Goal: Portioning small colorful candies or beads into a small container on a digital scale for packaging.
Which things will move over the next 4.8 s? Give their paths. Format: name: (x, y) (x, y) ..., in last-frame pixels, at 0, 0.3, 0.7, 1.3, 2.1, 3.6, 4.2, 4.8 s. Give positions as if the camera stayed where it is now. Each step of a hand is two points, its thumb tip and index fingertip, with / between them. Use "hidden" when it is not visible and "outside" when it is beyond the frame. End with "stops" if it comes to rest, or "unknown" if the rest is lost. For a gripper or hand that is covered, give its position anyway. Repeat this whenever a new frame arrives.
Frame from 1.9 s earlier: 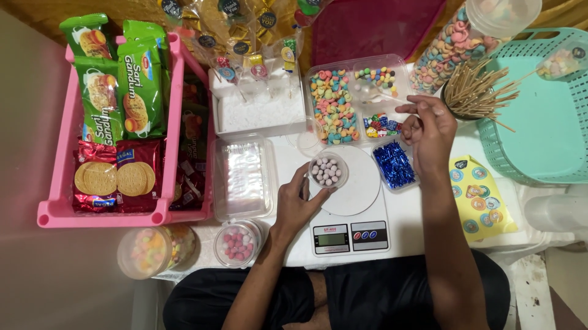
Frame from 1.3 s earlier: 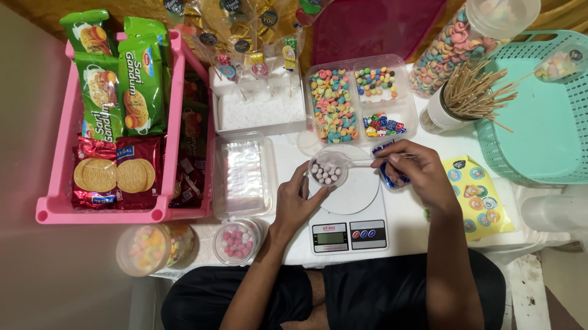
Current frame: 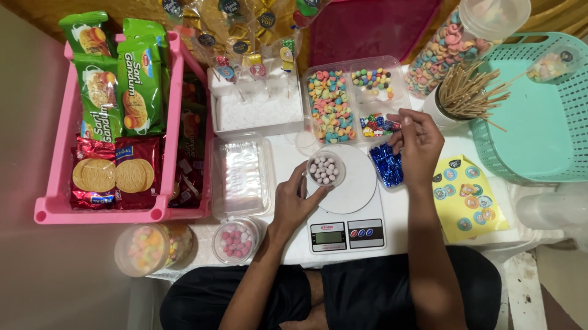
clear cup of lilac candies: (325, 170) (328, 171) (330, 173) (335, 181) (335, 184) (335, 197) (333, 206) (331, 207)
small clear plastic spoon: (381, 122) (388, 105) (390, 103) hidden hidden hidden hidden hidden
left hand: (330, 188)/(313, 161) (329, 190)/(316, 159) (331, 191)/(317, 161) (333, 200)/(322, 169) (331, 202)/(324, 172) (317, 189)/(329, 202) (319, 192)/(327, 214) (323, 195)/(329, 222)
right hand: (407, 118)/(399, 112) (399, 116)/(400, 109) (387, 121)/(396, 108) (348, 135)/(338, 134) (346, 139)/(335, 137) (338, 191)/(332, 200) (352, 191)/(328, 198) (342, 194)/(334, 179)

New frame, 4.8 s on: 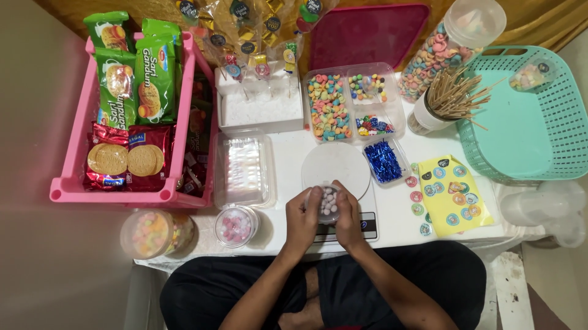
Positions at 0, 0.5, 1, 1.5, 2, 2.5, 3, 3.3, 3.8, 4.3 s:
clear cup of lilac candies: (328, 202) (328, 202) (324, 203) (324, 199) (318, 197) (321, 199) (321, 200) (317, 197) (316, 191) (312, 140)
left hand: (321, 187)/(326, 213) (318, 188)/(327, 212) (312, 189)/(322, 213) (309, 186)/(318, 212) (304, 180)/(313, 208) (310, 182)/(320, 208) (312, 182)/(320, 209) (304, 180)/(313, 207) (302, 174)/(307, 203) (312, 184)/(313, 191)
right hand: (339, 190)/(331, 178) (339, 191)/(329, 182) (339, 196)/(324, 187) (317, 200)/(314, 195) (330, 190)/(314, 192) (333, 181)/(318, 186) (334, 177)/(318, 194) (328, 178)/(316, 199) (310, 216)/(311, 167) (310, 161)/(316, 120)

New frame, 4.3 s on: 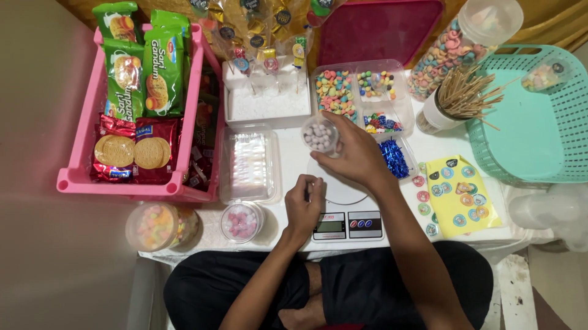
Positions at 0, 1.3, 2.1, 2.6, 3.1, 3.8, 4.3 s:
clear cup of lilac candies: (320, 136) (289, 145) hidden hidden hidden hidden hidden
clear cup of pink candies: (242, 222) (239, 224) (291, 138) stops
left hand: (318, 180)/(320, 187) (321, 179)/(317, 186) (323, 182)/(317, 199) stops
right hand: (317, 157)/(325, 116) (250, 241)/(227, 198) (292, 158)/(296, 116) (247, 250)/(235, 197) (257, 234)/(228, 197) (256, 233)/(233, 198) (249, 242)/(229, 201)

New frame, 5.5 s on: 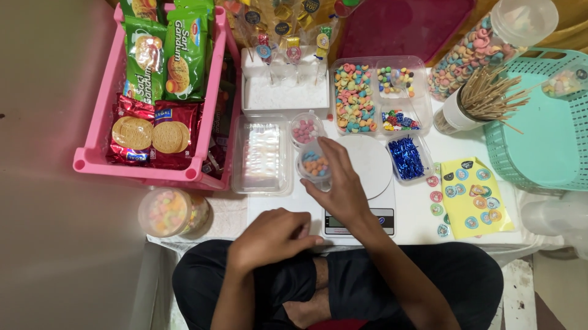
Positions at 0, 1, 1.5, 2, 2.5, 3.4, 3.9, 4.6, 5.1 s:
clear cup with hinged lid: hidden hidden hidden hidden hidden hidden hidden (560, 185) (385, 167)
left hand: (315, 239)/(298, 239) (303, 233)/(299, 218) (312, 231)/(307, 217) (338, 212)/(336, 203) (356, 193)/(355, 193) (355, 193)/(353, 194) (345, 201)/(347, 201) (349, 196)/(349, 201) (360, 193)/(354, 185)
right hand: (303, 180)/(318, 140) (297, 189)/(316, 146) (296, 184)/(316, 143) (333, 173)/(349, 131) (459, 144)/(453, 141) (558, 208)/(586, 203) (587, 205)/outside (557, 184)/outside (379, 184)/(410, 159)

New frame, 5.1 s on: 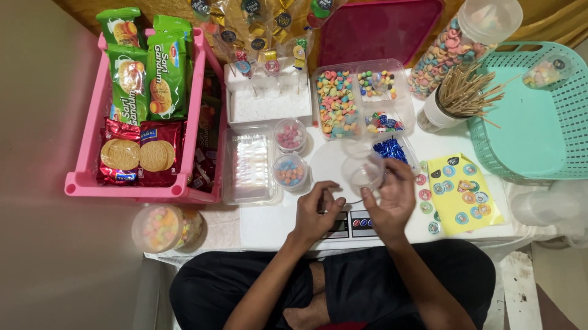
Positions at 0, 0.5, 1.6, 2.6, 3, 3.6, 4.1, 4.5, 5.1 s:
clear cup with hinged lid: (364, 171) (342, 183) (346, 183) stops
left hand: (344, 198)/(338, 190) (344, 200)/(326, 168) (348, 198)/(332, 168) stops
right hand: (360, 188)/(388, 162) (377, 166)/(380, 153) (414, 97)/(412, 92) (400, 104)/(401, 98) (398, 110)/(398, 101) (407, 114)/(404, 103) (410, 114)/(406, 100) (415, 112)/(411, 99) (427, 119)/(415, 110)

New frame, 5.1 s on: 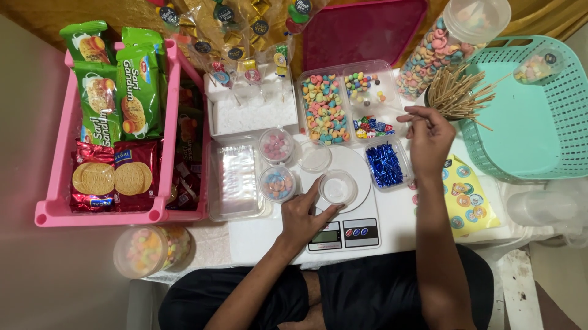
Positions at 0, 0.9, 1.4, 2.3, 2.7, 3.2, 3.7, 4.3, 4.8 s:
small clear plastic spoon: (382, 105) (357, 176) (358, 174) (357, 176) (353, 173) (353, 172) (357, 157) (388, 98) (382, 92)
right hand: (417, 119)/(404, 110) (391, 169)/(374, 164) (388, 171)/(377, 168) (389, 171)/(377, 169) (384, 163)/(375, 163) (387, 163)/(376, 161) (403, 148)/(391, 144) (408, 118)/(405, 108) (385, 100)/(385, 92)

